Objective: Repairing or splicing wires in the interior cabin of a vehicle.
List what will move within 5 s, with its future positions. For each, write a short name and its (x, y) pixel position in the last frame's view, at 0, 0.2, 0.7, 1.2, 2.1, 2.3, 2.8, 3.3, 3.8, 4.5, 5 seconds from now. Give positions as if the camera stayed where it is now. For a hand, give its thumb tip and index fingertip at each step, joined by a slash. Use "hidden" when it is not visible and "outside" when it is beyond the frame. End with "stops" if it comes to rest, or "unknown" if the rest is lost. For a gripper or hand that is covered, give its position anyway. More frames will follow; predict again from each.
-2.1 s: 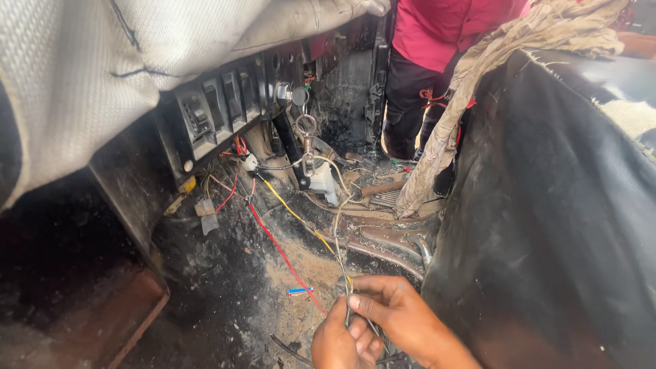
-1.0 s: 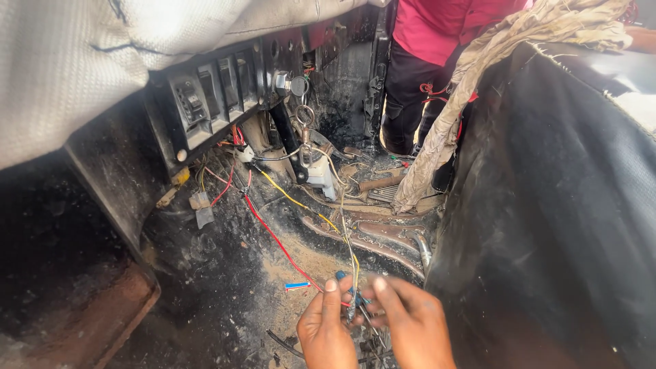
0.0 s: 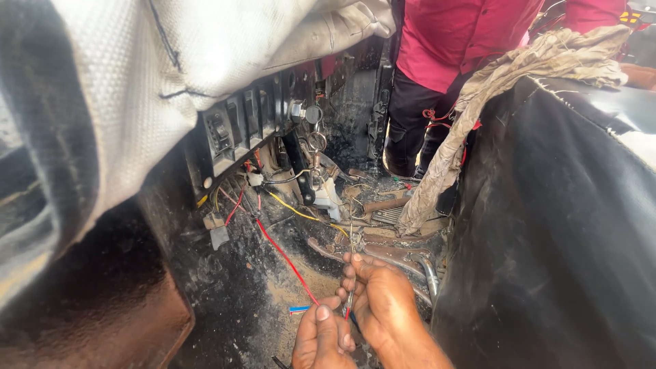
bundle of red, yellow and white wires: (352, 249) (345, 240) (369, 233) (370, 243) (380, 257) (352, 276) (347, 265) (348, 274) (354, 270) (357, 275) (362, 284)
left hand: (322, 312)/(337, 302) (321, 310)/(336, 301) (352, 313)/(338, 288) (350, 306)/(357, 298) (360, 310)/(341, 297) (356, 299)/(338, 285) (352, 273)/(360, 275) (354, 277)/(355, 278) (360, 277)/(357, 274) (364, 287)/(360, 277) (369, 294)/(363, 287)
right hand: (356, 257)/(345, 258) (349, 249)/(338, 251) (376, 238)/(364, 237) (378, 250)/(363, 247) (384, 314)/(381, 296) (381, 349)/(375, 327) (379, 352)/(379, 328) (376, 351)/(377, 341) (368, 331)/(362, 315) (370, 351)/(378, 333) (367, 359)/(379, 355)

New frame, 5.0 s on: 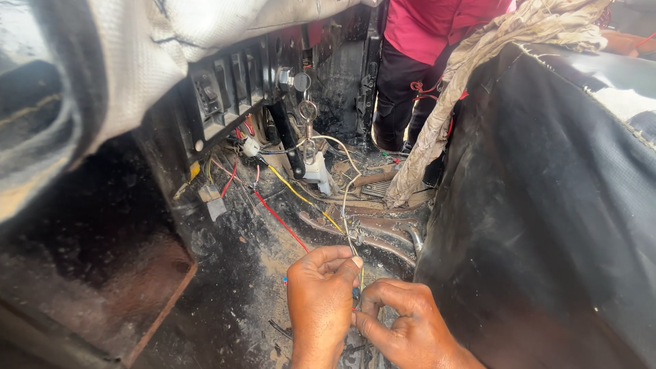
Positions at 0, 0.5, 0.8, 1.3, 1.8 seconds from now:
right hand: (358, 318)/(369, 314) (357, 324)/(373, 322) (351, 368)/outside (367, 335)/(372, 326) (369, 313)/(371, 294)

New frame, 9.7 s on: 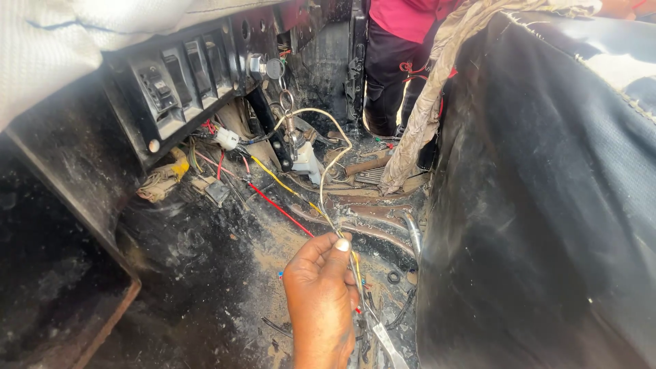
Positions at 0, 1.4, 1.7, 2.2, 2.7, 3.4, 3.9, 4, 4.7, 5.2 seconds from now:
bundle of red, yellow and white wires: (336, 231) (327, 223) (313, 219) (335, 207) (340, 198) (304, 188) (297, 169) (322, 166) (349, 176) (355, 175)
left hand: (346, 243)/(346, 240) (336, 233)/(331, 228) (316, 232)/(310, 226) (288, 248)/(265, 245) (276, 267)/(284, 266) (262, 254)/(270, 233) (253, 252)/(264, 232) (252, 251)/(261, 232) (350, 244)/(346, 235) (346, 245)/(357, 237)

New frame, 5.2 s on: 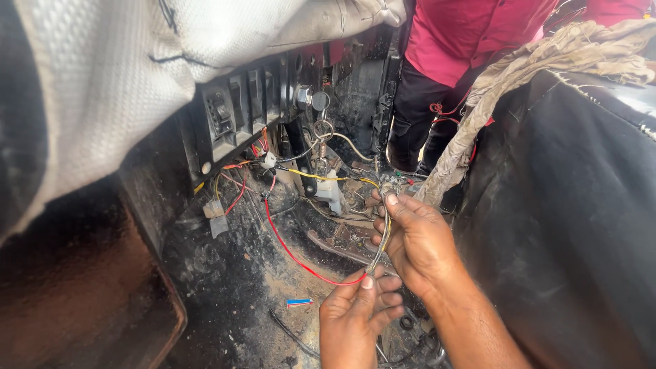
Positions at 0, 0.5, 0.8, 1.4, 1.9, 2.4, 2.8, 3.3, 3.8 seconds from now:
bundle of red, yellow and white wires: (386, 208) (385, 241) (388, 245) (370, 260) (359, 257) (350, 256) (361, 253) (364, 256) (371, 262)
left hand: (369, 278)/(380, 271) (380, 286)/(378, 276) (378, 294)/(382, 275) (372, 284)/(381, 287) (365, 286)/(367, 285) (356, 276)/(353, 273) (367, 271)/(365, 272) (368, 275)/(368, 272) (378, 276)/(381, 280)
right hand: (390, 196)/(373, 197) (396, 286)/(393, 267) (399, 296)/(396, 277) (387, 331)/(390, 319) (373, 301)/(378, 296) (374, 324)/(373, 308) (381, 317)/(386, 313) (387, 328)/(390, 324) (391, 339)/(395, 338)

